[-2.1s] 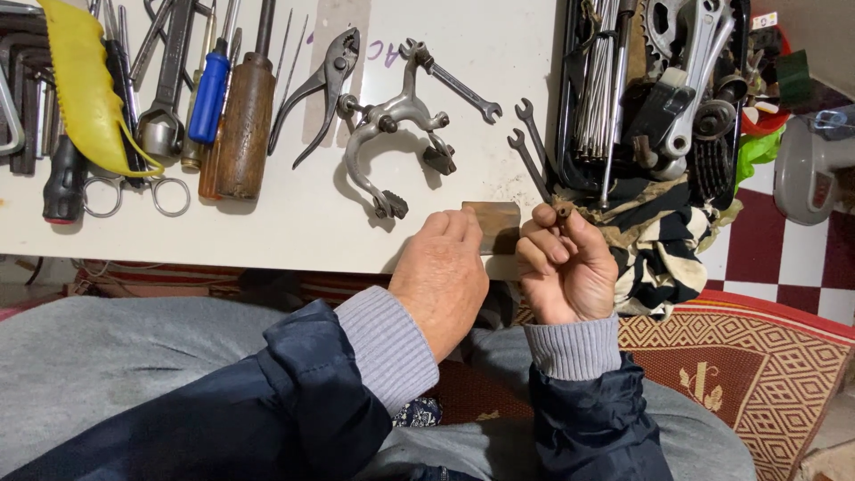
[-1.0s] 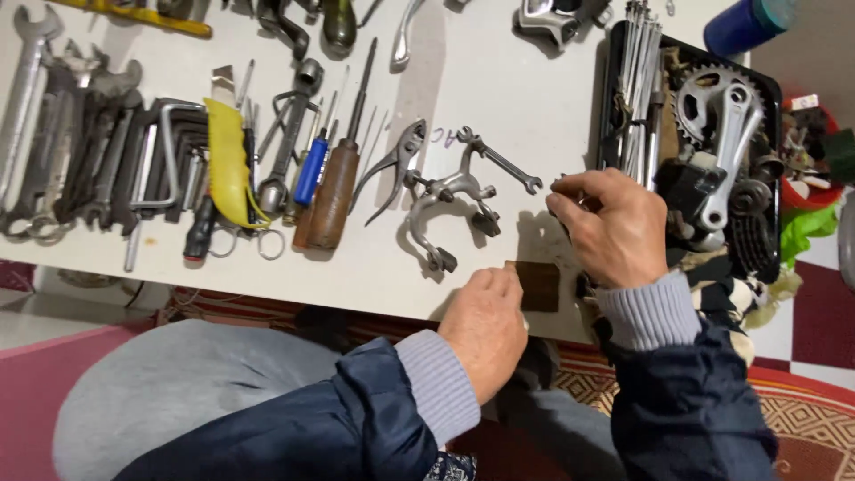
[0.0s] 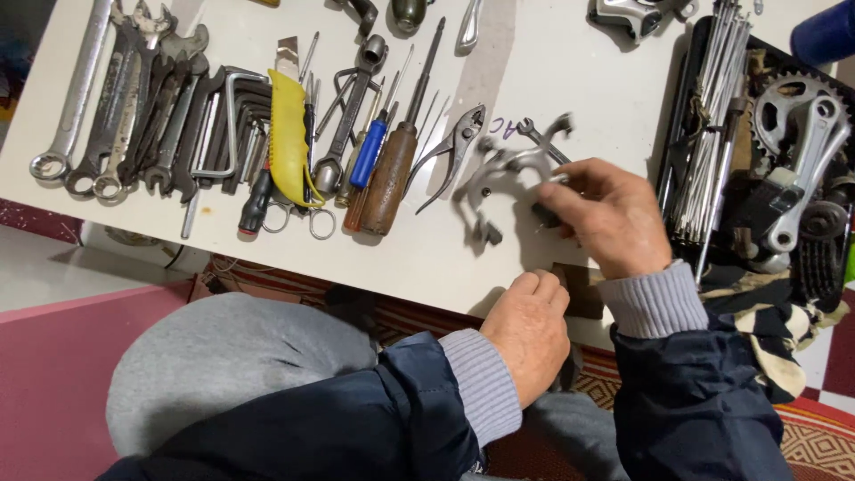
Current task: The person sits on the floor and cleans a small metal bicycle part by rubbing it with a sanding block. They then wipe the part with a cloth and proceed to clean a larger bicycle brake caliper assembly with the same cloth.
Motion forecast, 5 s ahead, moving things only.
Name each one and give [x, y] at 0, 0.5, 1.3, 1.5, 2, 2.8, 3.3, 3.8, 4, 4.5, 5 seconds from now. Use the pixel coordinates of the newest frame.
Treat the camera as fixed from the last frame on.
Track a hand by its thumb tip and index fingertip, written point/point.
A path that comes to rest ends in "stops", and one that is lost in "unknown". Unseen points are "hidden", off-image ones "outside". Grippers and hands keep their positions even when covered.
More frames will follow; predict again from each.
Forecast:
silver brake caliper: [524, 160] [534, 114] stops
left hand: [546, 345]/[544, 324] [546, 353]/[536, 355] [536, 342]/[530, 344] [536, 344]/[531, 348] [535, 325]/[554, 289] [524, 326]/[553, 289] [525, 327]/[550, 291] [530, 326]/[548, 294] [532, 327]/[549, 293] [531, 326]/[547, 294] [538, 326]/[553, 291]
right hand: [539, 188]/[543, 180] [517, 192]/[528, 174] [509, 188]/[500, 171] [515, 194]/[502, 180] [580, 287]/[582, 275] [583, 278]/[587, 275] [571, 282]/[577, 282] [587, 276]/[591, 277] [573, 279]/[578, 279] [583, 280]/[591, 280] [596, 274]/[597, 272]

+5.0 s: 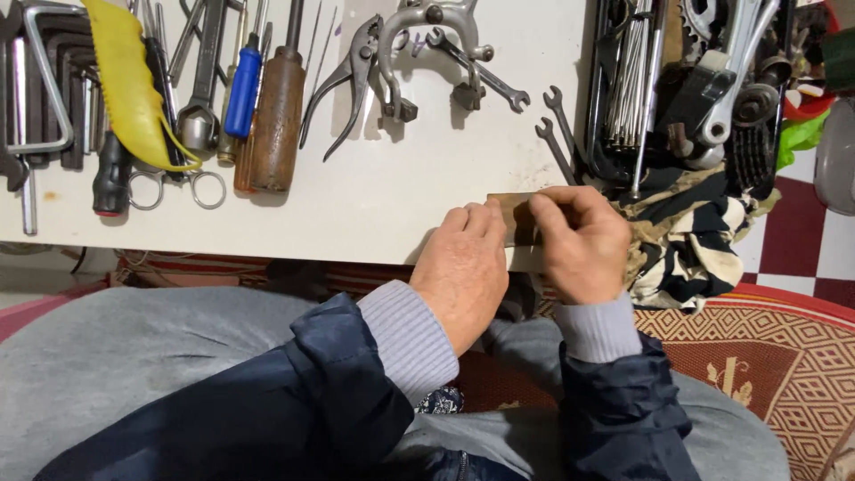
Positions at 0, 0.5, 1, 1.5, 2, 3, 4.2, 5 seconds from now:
left hand: [480, 262]/[491, 223] [561, 220]/[573, 194] [570, 211]/[579, 188] [579, 207]/[584, 189] [587, 204]/[595, 186] [584, 211]/[595, 191] [577, 207]/[570, 189] [574, 205]/[567, 183]
right hand: [532, 197]/[533, 194] [584, 208]/[574, 212] [578, 206]/[562, 204] [585, 202]/[563, 195] [587, 212]/[573, 206] [590, 215]/[574, 202] [579, 207]/[578, 197] [574, 215]/[571, 200]

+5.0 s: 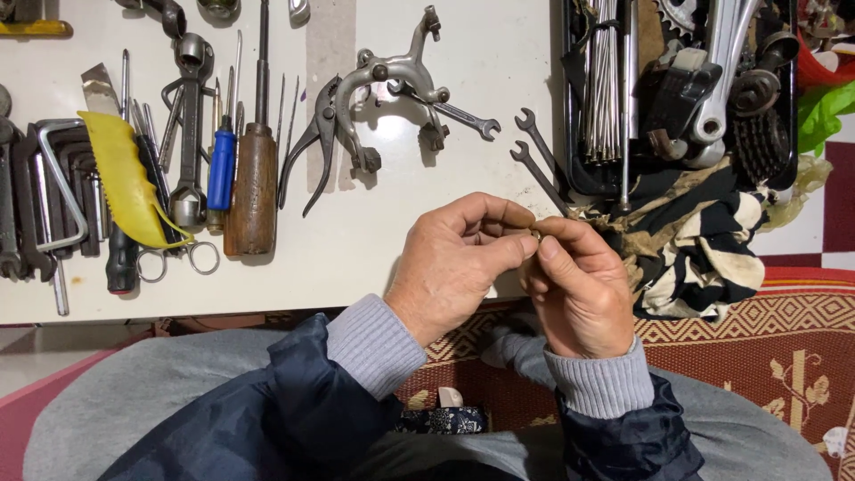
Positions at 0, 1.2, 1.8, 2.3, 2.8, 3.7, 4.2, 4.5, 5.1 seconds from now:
small metal bicycle part: [537, 235] [535, 235] hidden hidden hidden hidden [546, 254] [545, 257] hidden
left hand: [532, 241]/[526, 217] [527, 240]/[526, 220] [476, 256]/[484, 238] [472, 251]/[472, 242] [470, 251]/[470, 244] stops
right hand: [544, 244]/[541, 228] [544, 241]/[539, 229] [527, 239]/[524, 239] [521, 237]/[517, 237] [507, 236]/[500, 236] [502, 243]/[496, 241] [551, 258]/[533, 250] [552, 258]/[534, 253] [509, 241]/[503, 237]

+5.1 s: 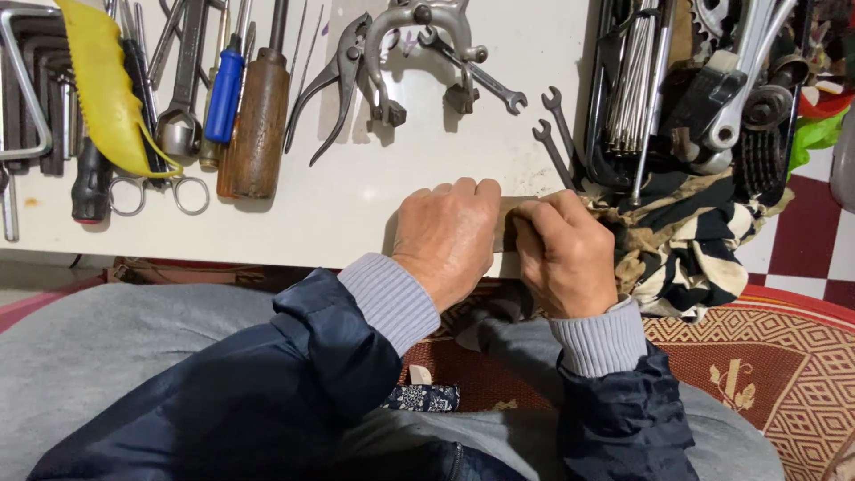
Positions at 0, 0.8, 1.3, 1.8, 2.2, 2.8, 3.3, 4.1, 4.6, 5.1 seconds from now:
right hand: [522, 215]/[516, 210] [530, 210]/[523, 214] [530, 209]/[522, 211] [507, 216]/[496, 218] [522, 212]/[518, 212] [506, 215]/[506, 211] [525, 209]/[523, 211] [521, 213]/[516, 216] [527, 213]/[521, 214] [528, 209]/[525, 208]

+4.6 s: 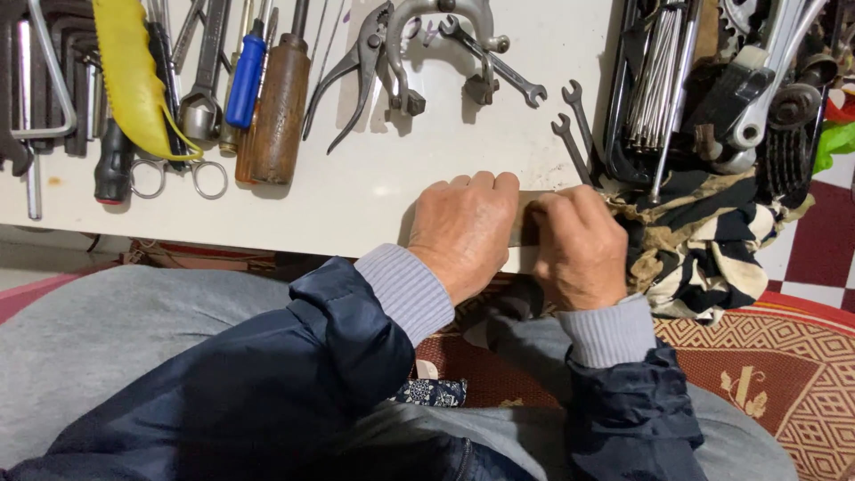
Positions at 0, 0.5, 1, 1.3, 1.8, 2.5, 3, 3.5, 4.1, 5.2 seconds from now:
small metal bicycle part: hidden hidden hidden hidden [638, 229] [659, 225] hidden hidden [764, 279] [722, 287]
dirty black and cream striped cloth: [701, 240] [701, 240] [701, 240] [701, 240] [701, 240] [701, 240] [720, 237] [735, 248] [731, 249] [727, 255]
brown sanding block: [525, 216] [525, 216] [524, 215] [528, 215] hidden hidden [543, 208] stops
left hand: [488, 224]/[497, 210] [485, 224]/[495, 211] [486, 225]/[495, 209] [489, 220]/[492, 208] [634, 246]/[651, 210] [647, 234]/[651, 213] [706, 258]/[708, 244] [757, 272]/[763, 259] [762, 284]/[763, 262] [724, 290]/[700, 282]
right hand: [543, 208]/[538, 209] [545, 204]/[542, 203] [535, 210]/[526, 209] [544, 202]/[540, 197] [640, 233]/[606, 208] [646, 286]/[698, 275] [719, 285]/[731, 272] [829, 286]/[804, 286] [827, 303]/[831, 264] [805, 307]/[781, 305]

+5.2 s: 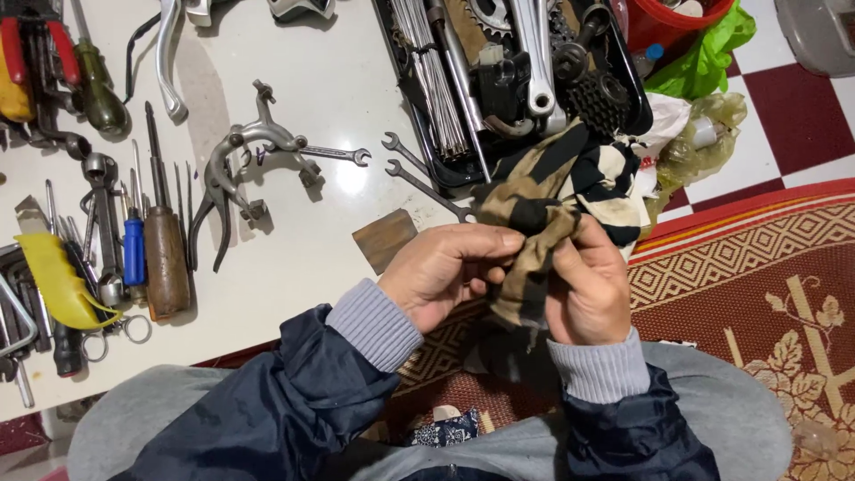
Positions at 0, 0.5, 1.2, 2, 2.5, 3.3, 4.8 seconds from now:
right hand: [556, 232]/[549, 238] [549, 240]/[543, 238] [527, 247]/[527, 237] [555, 222]/[555, 222] [536, 231]/[532, 228] [537, 232]/[528, 234] [528, 241]/[529, 236]

